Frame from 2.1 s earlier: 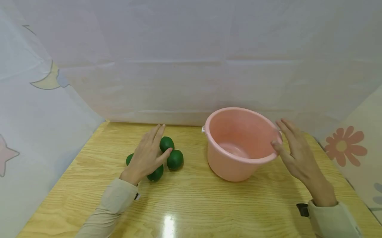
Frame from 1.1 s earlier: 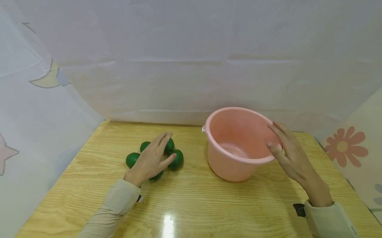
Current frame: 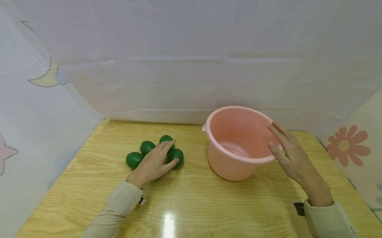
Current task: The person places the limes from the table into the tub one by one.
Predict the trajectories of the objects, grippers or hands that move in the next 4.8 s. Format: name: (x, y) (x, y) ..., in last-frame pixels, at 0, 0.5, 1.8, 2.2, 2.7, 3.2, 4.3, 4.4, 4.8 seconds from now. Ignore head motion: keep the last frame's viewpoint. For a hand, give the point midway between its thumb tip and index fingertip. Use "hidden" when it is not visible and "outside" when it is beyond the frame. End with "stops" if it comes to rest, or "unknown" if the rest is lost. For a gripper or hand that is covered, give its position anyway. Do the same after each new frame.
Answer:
green lime: (175, 159) (175, 159) (176, 159) (176, 159) (178, 159) (178, 160) (182, 153) (182, 153) (183, 148)
left hand: (181, 151) (182, 154) (181, 158) (182, 159) (184, 160) (184, 161) (187, 155) (188, 154) (188, 149)

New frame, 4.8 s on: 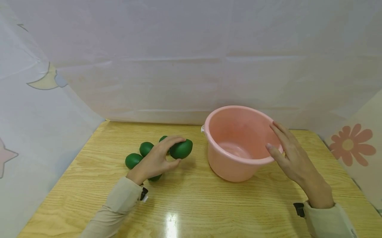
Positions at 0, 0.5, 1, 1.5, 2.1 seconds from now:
green lime: (181, 149) (182, 144) (185, 136) (191, 127) (202, 124)
left hand: (187, 150) (188, 145) (191, 137) (198, 129) (209, 125)

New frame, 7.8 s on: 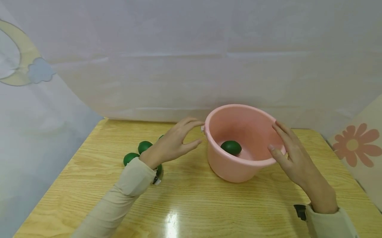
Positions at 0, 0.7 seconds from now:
left hand: (207, 133) (198, 138)

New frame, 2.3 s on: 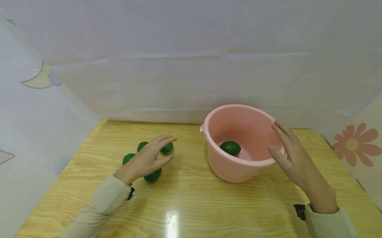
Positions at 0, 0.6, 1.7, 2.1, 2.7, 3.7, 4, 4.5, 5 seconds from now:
green lime: (152, 173) (152, 173) (152, 173) (152, 173) (152, 170) (152, 169) (152, 169) (154, 168) (158, 165)
left hand: (179, 148) (172, 153) (164, 159) (161, 163) (159, 167) (161, 171) (161, 171) (163, 169) (166, 166)

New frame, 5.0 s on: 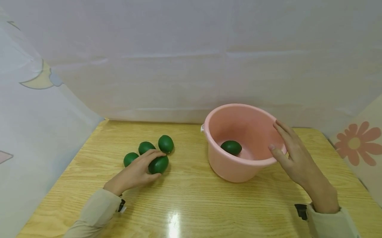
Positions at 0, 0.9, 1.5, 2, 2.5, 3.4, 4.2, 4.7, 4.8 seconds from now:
green lime: (158, 165) (165, 158) (168, 153) (172, 149) (174, 144) (181, 135) (190, 130) (197, 129) (199, 129)
left hand: (166, 165) (173, 159) (177, 154) (181, 151) (184, 145) (190, 136) (199, 131) (207, 131) (208, 131)

